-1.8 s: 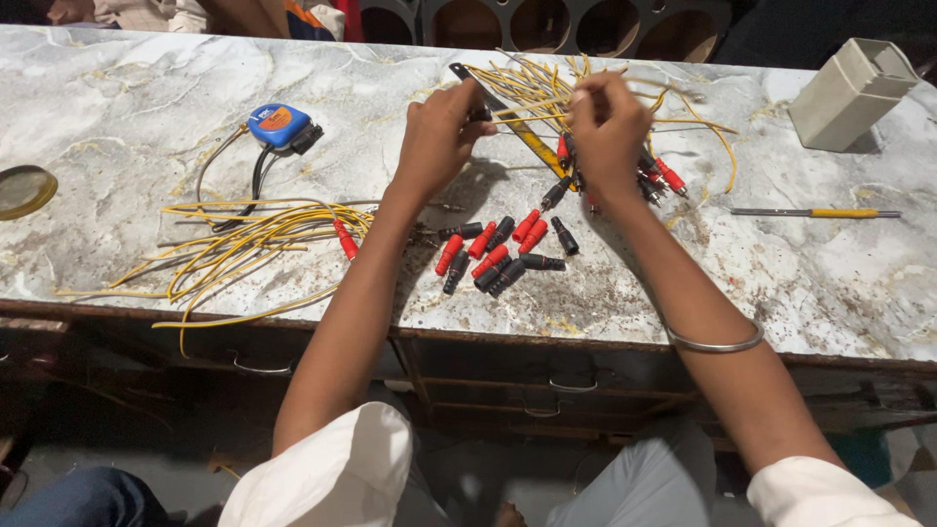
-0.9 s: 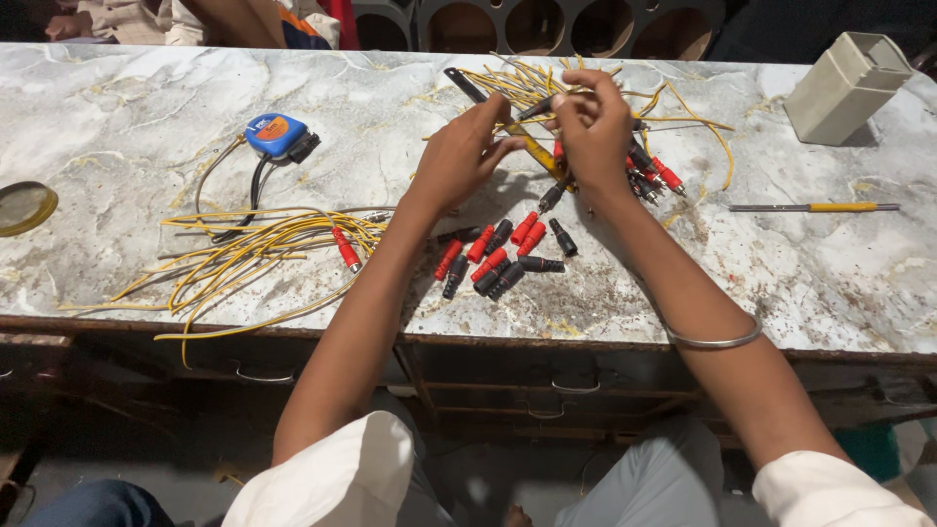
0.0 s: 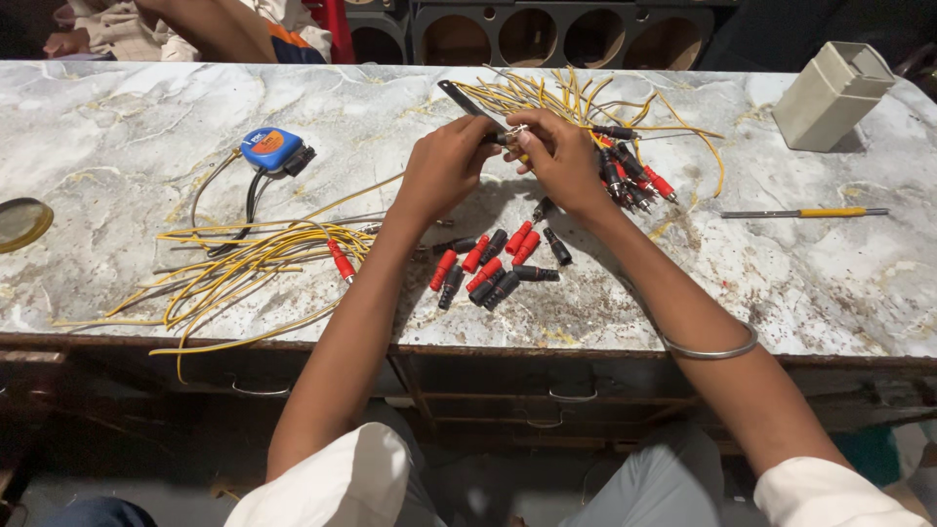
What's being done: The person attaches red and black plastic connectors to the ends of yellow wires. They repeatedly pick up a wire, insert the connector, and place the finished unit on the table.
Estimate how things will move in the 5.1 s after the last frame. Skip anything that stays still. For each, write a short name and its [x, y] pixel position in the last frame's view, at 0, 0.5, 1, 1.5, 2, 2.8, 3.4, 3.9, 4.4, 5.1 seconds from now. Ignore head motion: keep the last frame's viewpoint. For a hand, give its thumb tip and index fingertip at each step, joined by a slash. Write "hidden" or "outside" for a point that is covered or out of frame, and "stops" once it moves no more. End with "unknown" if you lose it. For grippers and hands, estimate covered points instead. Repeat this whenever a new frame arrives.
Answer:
black plastic connector sleeve: [495, 138] [492, 140] [491, 139] [496, 139] [493, 140] [495, 140] [494, 139] [488, 135] [501, 138] [470, 134]
yellow wire with metal plug: [401, 176] [401, 172] [402, 165] [410, 159] [405, 165] [406, 163] [406, 164] [403, 163] [416, 163] [394, 145]
left hand: [498, 149]/[490, 135] [491, 153]/[485, 135] [485, 151]/[488, 134] [493, 153]/[492, 135] [492, 151]/[494, 134] [493, 151]/[499, 132] [494, 151]/[498, 133] [489, 144]/[489, 128] [502, 149]/[501, 139] [472, 147]/[478, 134]
right hand: [522, 136]/[509, 121] [516, 142]/[517, 128] [514, 142]/[515, 129] [511, 144]/[510, 140] [514, 133]/[515, 141] [515, 129]/[519, 142] [514, 143]/[520, 136] [544, 109]/[545, 135] [520, 124]/[528, 154] [508, 142]/[522, 146]

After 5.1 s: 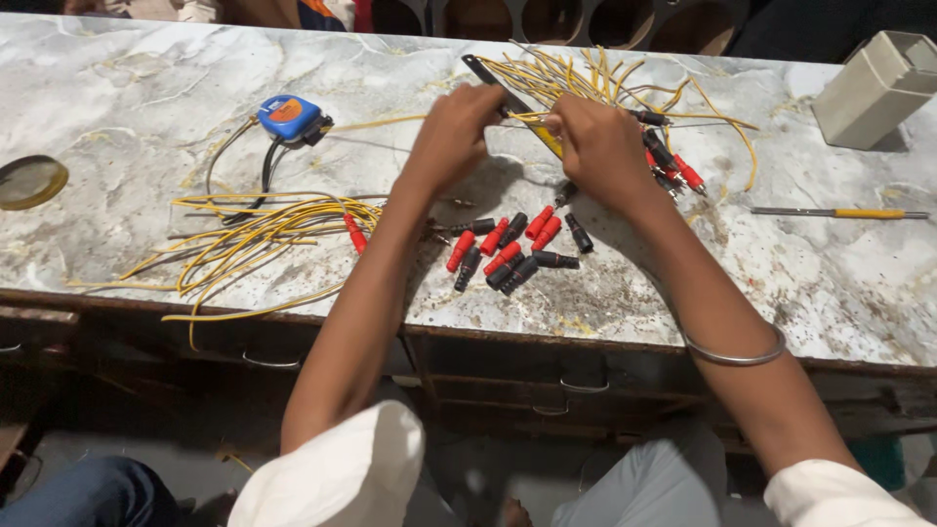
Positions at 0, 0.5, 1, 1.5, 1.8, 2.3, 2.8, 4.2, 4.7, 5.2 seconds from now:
black plastic connector sleeve: [502, 110] [492, 101] [515, 104] [538, 107] [552, 108] [534, 106] [535, 106] hidden hidden hidden
yellow wire with metal plug: [422, 117] [510, 98] [475, 119] [471, 117] [463, 116] [439, 117] [441, 103] [413, 105] [431, 107] [437, 115]
left hand: [503, 124]/[511, 110] [482, 105]/[495, 90] [517, 127]/[535, 110] [532, 123]/[542, 112] [529, 121]/[540, 112] [518, 124]/[528, 110] [514, 121]/[521, 113] [510, 128]/[517, 122] [513, 135]/[521, 126] [519, 131]/[525, 124]
right hand: [543, 120]/[557, 125] [582, 94]/[586, 103] [559, 106]/[562, 115] [562, 99]/[568, 117] [568, 104]/[574, 92] [550, 115]/[556, 118] [553, 113]/[556, 121] [545, 113]/[542, 147] [547, 119]/[555, 142] [548, 124]/[560, 143]

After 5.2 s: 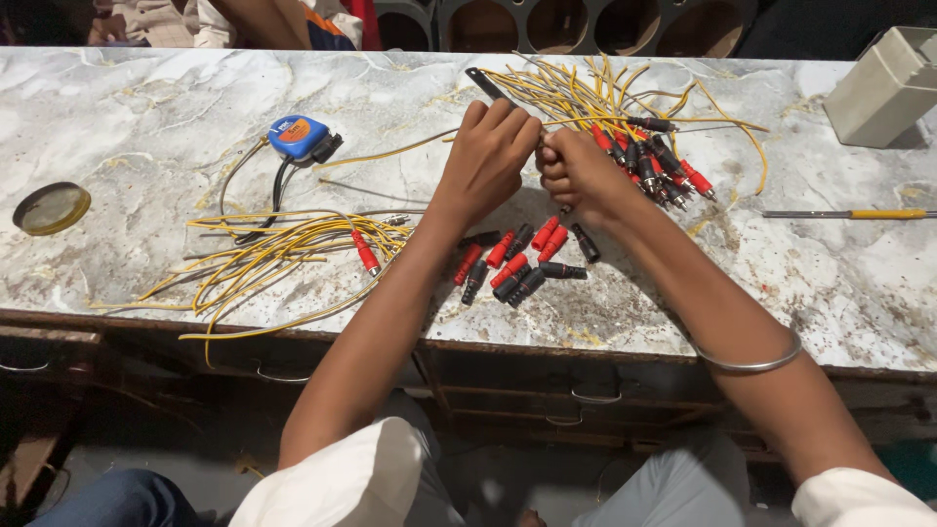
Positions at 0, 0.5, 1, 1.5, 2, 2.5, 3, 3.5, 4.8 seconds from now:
black plastic connector sleeve: hidden [564, 107] [574, 125] [583, 142] stops
yellow wire with metal plug: [436, 136] [444, 144] [524, 136] stops
black plastic connector sleeve: [520, 240] [520, 240] [520, 240] [519, 247] [520, 207] [521, 166] [510, 152] [519, 160] [490, 126]
yellow wire with metal plug: hidden hidden [410, 216] [429, 209] [535, 149] [531, 145] [525, 134] [531, 139] [587, 96]
left hand: [519, 148]/[525, 142] [523, 120]/[527, 89] [470, 232]/[464, 211] [507, 138]/[498, 139] [541, 158]/[539, 157] [531, 154]/[527, 164] [519, 138]/[517, 139] [528, 144]/[523, 150] [491, 106]/[506, 123]
right hand: [549, 139]/[562, 158] [587, 109]/[591, 118] [566, 153]/[553, 140] [533, 257]/[518, 237] [526, 183]/[542, 132] [545, 143]/[551, 141] [543, 135]/[536, 130] [537, 145]/[535, 139] [619, 87]/[617, 96]

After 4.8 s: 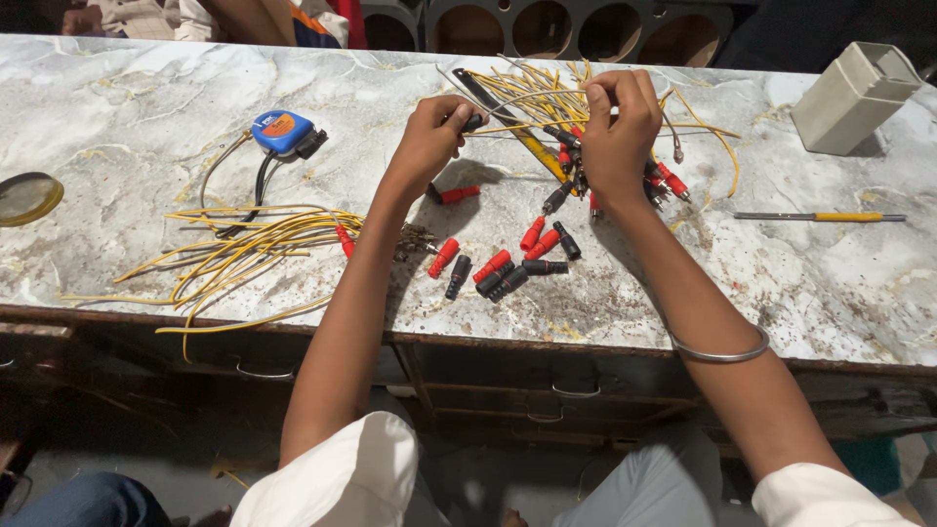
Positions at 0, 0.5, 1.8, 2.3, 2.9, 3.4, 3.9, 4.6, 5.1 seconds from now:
black plastic connector sleeve: [473, 122] [470, 126] [497, 139] [571, 87] [534, 102] [509, 109] [511, 114] [513, 111] [519, 108]
yellow wire with metal plug: [564, 92] [558, 91] [514, 127] [490, 89] [396, 165] [387, 166] [391, 159] [398, 142] [401, 139]
left hand: [474, 99]/[488, 117] [473, 103]/[484, 113] [502, 121]/[492, 113] [426, 83]/[424, 90] [481, 118]/[490, 110] [473, 112]/[478, 100] [483, 121]/[482, 115] [481, 129]/[487, 96] [500, 121]/[497, 104]
right hand: [594, 84]/[591, 92] [584, 84]/[584, 92] [512, 154]/[515, 129] [582, 95]/[585, 82] [549, 115]/[547, 93] [525, 124]/[534, 106] [521, 122]/[535, 109] [535, 118]/[538, 99] [537, 116]/[538, 99]

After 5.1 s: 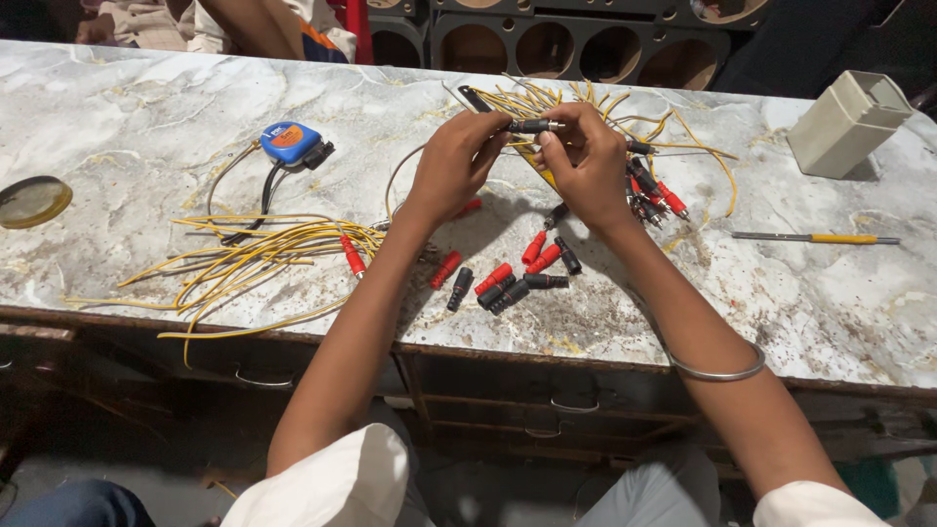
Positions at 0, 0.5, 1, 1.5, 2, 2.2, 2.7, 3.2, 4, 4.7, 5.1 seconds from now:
black plastic connector sleeve: [527, 126] [527, 121] [516, 134] [517, 140] [525, 148] [514, 141] [517, 145] [515, 148] [517, 150] [519, 149] [511, 156]
left hand: [509, 138]/[507, 121] [504, 136]/[503, 122] [515, 145]/[508, 135] [518, 149]/[510, 139] [516, 154]/[514, 144] [507, 147]/[509, 134] [500, 150]/[507, 140] [499, 152]/[505, 147] [503, 150]/[504, 148] [499, 149]/[503, 146] [496, 155]/[499, 153]
right hand: [545, 134]/[546, 118] [554, 125]/[551, 112] [534, 134]/[531, 127] [541, 135]/[540, 141] [542, 130]/[546, 169] [526, 150]/[529, 143] [531, 143]/[526, 172] [526, 144]/[533, 169] [527, 151]/[527, 161] [528, 143]/[529, 144] [521, 154]/[521, 173]

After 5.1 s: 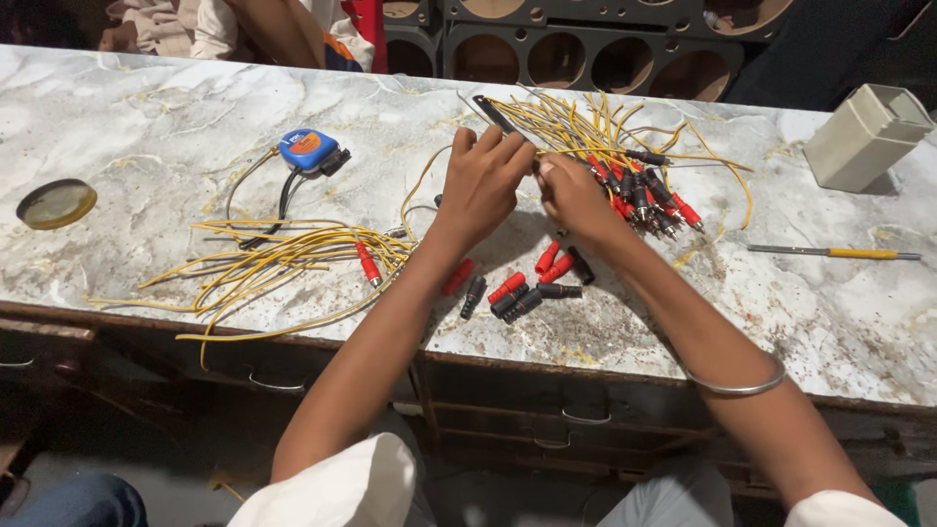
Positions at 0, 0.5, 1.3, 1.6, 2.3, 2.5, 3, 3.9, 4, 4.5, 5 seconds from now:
black plastic connector sleeve: [533, 165] [535, 163] [677, 129] [640, 149] [647, 131] [624, 155] hidden hidden hidden hidden hidden
yellow wire with metal plug: [441, 151] [441, 148] [624, 85] [585, 112] [593, 107] [578, 116] hidden hidden hidden hidden hidden
red plastic connector sleeve: hidden hidden [485, 213] [485, 213] [485, 213] [485, 213] [485, 213] [526, 176] [529, 172] [530, 173] [519, 163]
yellow wire with metal plug: hidden hidden hidden hidden hidden hidden hidden [486, 164] [511, 152] [528, 160] [550, 137]
left hand: [518, 164]/[521, 162] [516, 165]/[525, 156] [493, 153]/[468, 105] [488, 163]/[467, 140] [488, 157]/[468, 150] [489, 163]/[466, 158] [474, 152]/[439, 151] [491, 168]/[486, 163] [512, 156]/[506, 154] [531, 170]/[529, 164] [520, 160]/[523, 157]
right hand: [542, 164]/[541, 182] [544, 160]/[545, 183] [670, 148]/[682, 146] [619, 144]/[659, 124] [639, 130]/[640, 114] [611, 146]/[620, 155] [565, 175]/[561, 171] [535, 191]/[517, 162] [530, 190]/[526, 159] [521, 187]/[529, 153] [610, 124]/[608, 104]

